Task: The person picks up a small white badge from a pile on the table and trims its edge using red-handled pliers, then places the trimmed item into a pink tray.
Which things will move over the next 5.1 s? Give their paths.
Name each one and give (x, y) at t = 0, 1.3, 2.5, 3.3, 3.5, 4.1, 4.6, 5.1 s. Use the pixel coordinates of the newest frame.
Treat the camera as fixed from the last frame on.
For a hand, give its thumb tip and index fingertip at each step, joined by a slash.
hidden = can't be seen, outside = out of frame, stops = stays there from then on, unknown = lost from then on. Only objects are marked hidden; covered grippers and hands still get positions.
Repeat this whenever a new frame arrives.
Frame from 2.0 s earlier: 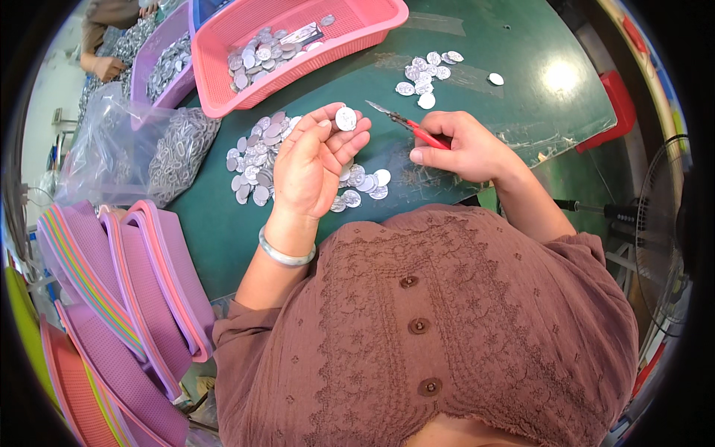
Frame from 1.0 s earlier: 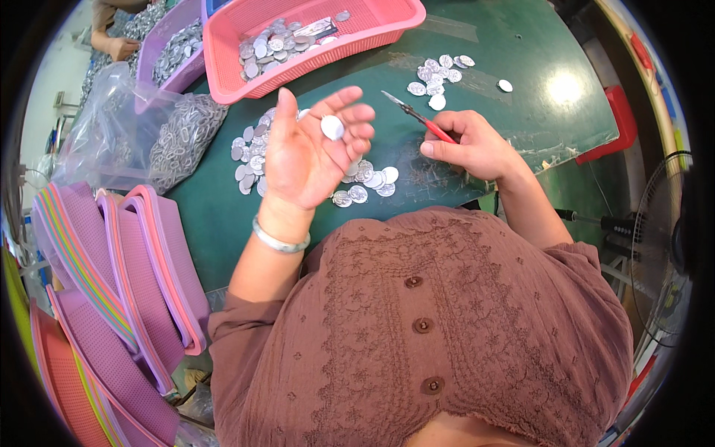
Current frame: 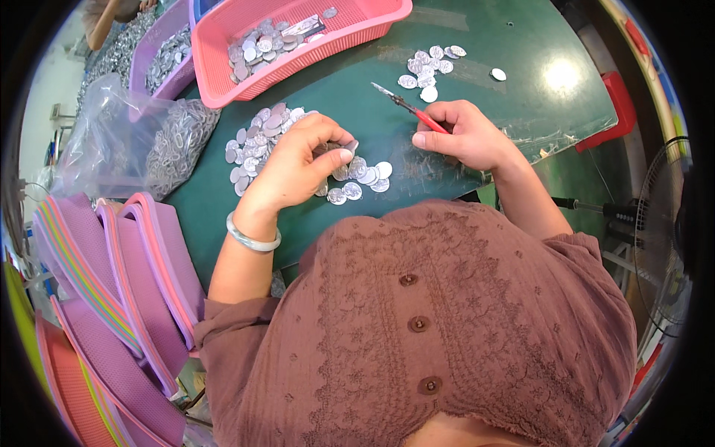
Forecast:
red-handled pliers: (414, 111) (421, 97) (417, 103) (399, 125) (399, 127) (398, 127) (400, 129) (403, 132)
small white oval badge: hidden hidden (338, 106) (340, 113) (342, 114) (343, 115) (346, 119) (347, 120)
left hand: (344, 155)/(347, 143) (331, 141)/(333, 130) (339, 113)/(332, 101) (343, 112)/(344, 106) (346, 114)/(347, 107) (346, 114)/(346, 108) (352, 118)/(355, 112) (353, 118)/(358, 115)
right hand: (417, 141)/(431, 142) (422, 125)/(438, 133) (418, 130)/(438, 138) (404, 156)/(420, 150) stops

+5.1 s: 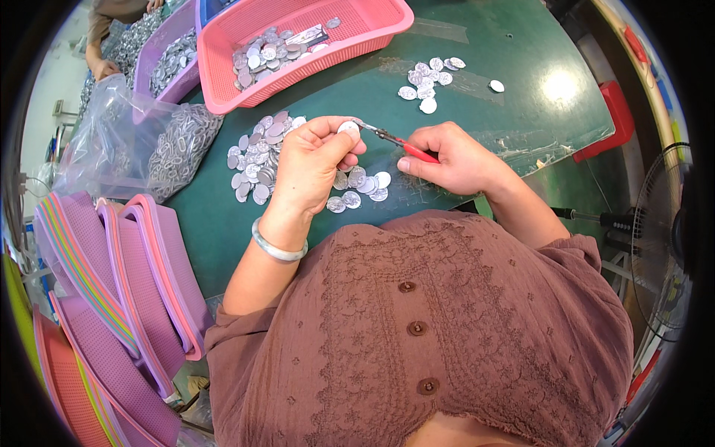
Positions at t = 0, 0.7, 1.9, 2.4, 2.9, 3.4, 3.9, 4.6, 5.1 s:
red-handled pliers: (402, 143) (410, 128) (411, 126) (412, 124) (414, 124) (413, 123) (412, 124) (398, 145) (400, 145)
small white oval badge: (349, 131) (343, 125) (321, 138) hidden hidden hidden hidden hidden hidden
small white oval badge: (347, 163) (347, 163) (347, 163) (347, 163) (348, 162) (332, 130) (345, 147) (346, 132) (351, 131)
left hand: (354, 129)/(359, 126) (343, 127)/(351, 116) (269, 103)/(356, 112) (277, 70)/(286, 70) (342, 159)/(341, 145) (326, 115)/(329, 110) (343, 144)/(337, 97) (347, 132)/(328, 90) (351, 132)/(352, 117)
right hand: (403, 167)/(420, 166) (410, 156)/(425, 161) (410, 152)/(427, 161) (410, 150)/(424, 159) (411, 150)/(422, 156) (410, 149)/(423, 157) (410, 151)/(420, 156) (400, 174)/(422, 167) (402, 171)/(420, 166)

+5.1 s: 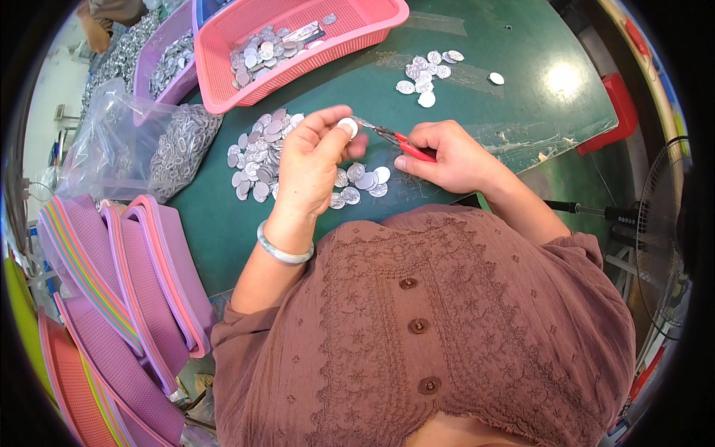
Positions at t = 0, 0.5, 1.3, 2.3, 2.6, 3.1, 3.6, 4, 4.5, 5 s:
red-handled pliers: (399, 140) (399, 141) (402, 143) (401, 141) (402, 142) (405, 129) (407, 125) (408, 126) (406, 126) (405, 132)
small white oval badge: (347, 127) (349, 132) (349, 133) (349, 132) (349, 133) (350, 123) (346, 119) (318, 138) (317, 143) (327, 128)
left hand: (349, 128)/(350, 113) (353, 129)/(360, 135) (351, 131)/(360, 131) (351, 133)/(358, 128) (350, 132)/(360, 128) (346, 126)/(359, 117) (316, 116)/(354, 111) (280, 105)/(336, 131) (300, 110)/(349, 133) (333, 122)/(344, 113)
right hand: (401, 165)/(420, 161) (401, 168)/(423, 162) (403, 170)/(420, 171) (401, 167)/(423, 168) (403, 168)/(421, 170) (404, 154)/(413, 162) (408, 145)/(414, 156) (409, 148)/(413, 157) (411, 151)/(415, 160) (407, 161)/(414, 165)

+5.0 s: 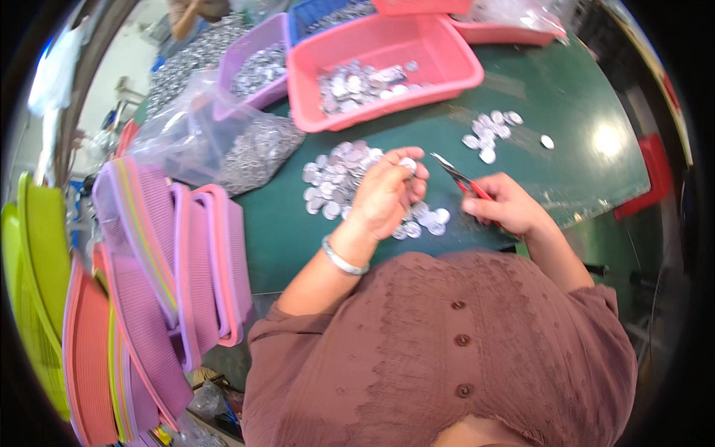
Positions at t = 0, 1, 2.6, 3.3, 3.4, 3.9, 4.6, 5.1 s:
red-handled pliers: (467, 182) (460, 188) (476, 168) stops
small white oval badge: hidden hidden (417, 195) (424, 174) (424, 174) (415, 172) (385, 140) hidden
left hand: (410, 162)/(419, 156) (423, 167)/(431, 171) (416, 200)/(410, 198) (405, 164)/(418, 167) (405, 165)/(418, 167) (404, 165)/(421, 156) (346, 103)/(401, 113) (409, 201)/(424, 189)
right hand: (466, 207)/(470, 212) (457, 209)/(472, 212) (470, 187)/(475, 196) (470, 189)/(475, 198) (470, 188)/(475, 198) (472, 189)/(475, 197) (476, 186)/(476, 196) (477, 185)/(475, 196)

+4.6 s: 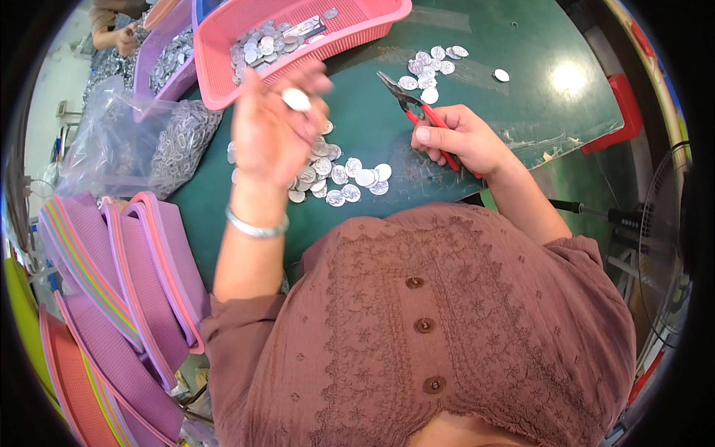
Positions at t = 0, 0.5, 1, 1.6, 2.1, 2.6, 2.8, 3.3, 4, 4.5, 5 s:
red-handled pliers: (417, 108) (418, 109) (416, 111) (406, 135) (406, 137) (401, 137) (403, 135) (419, 117) (441, 92) (453, 88) (448, 88)
small white oval badge: (353, 167) (354, 167) (334, 117) (347, 121) (347, 124) (347, 127) (348, 124) (350, 113) (382, 93) (391, 79) (391, 79)
left hand: (242, 69)/(311, 64) (342, 162)/(356, 145) (337, 119)/(340, 108) (348, 122)/(349, 116) (351, 124)/(352, 118) (353, 125)/(354, 118) (352, 122)/(352, 116) (340, 118)/(347, 107) (377, 91)/(382, 86) (356, 106)/(360, 96) (359, 186)/(362, 165)
right hand: (416, 132)/(420, 143) (417, 131)/(418, 143) (413, 136)/(420, 147) (406, 164)/(428, 162) (408, 164)/(431, 162) (405, 162)/(423, 158) (405, 162)/(424, 157) unknown

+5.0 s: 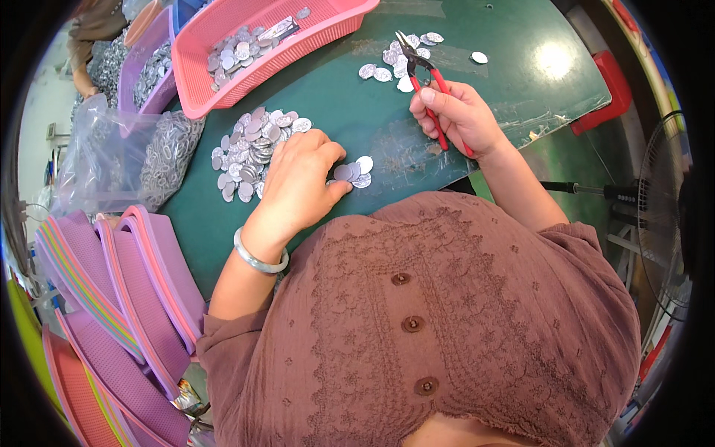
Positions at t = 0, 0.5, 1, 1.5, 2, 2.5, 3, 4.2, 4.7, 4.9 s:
red-handled pliers: (423, 74) (421, 75) (391, 108) (382, 130) (380, 132) (383, 132) (384, 133) (385, 125) (382, 134) (383, 134)
left hand: (343, 180)/(343, 159) (321, 134)/(325, 129) (317, 124)/(316, 117) (326, 120)/(330, 112) (329, 121)/(331, 116) (331, 124)/(334, 119) (330, 123)/(333, 118) (306, 125)/(320, 109) (324, 128)/(328, 117) (325, 127)/(329, 118)
right hand: (425, 91)/(419, 107) (422, 94)/(419, 109) (395, 140)/(406, 140) (385, 162)/(408, 151) (385, 161)/(408, 151) (389, 160)/(408, 150) (387, 160)/(409, 153) (383, 150)/(396, 156) (385, 162)/(402, 161) (385, 163)/(403, 160)

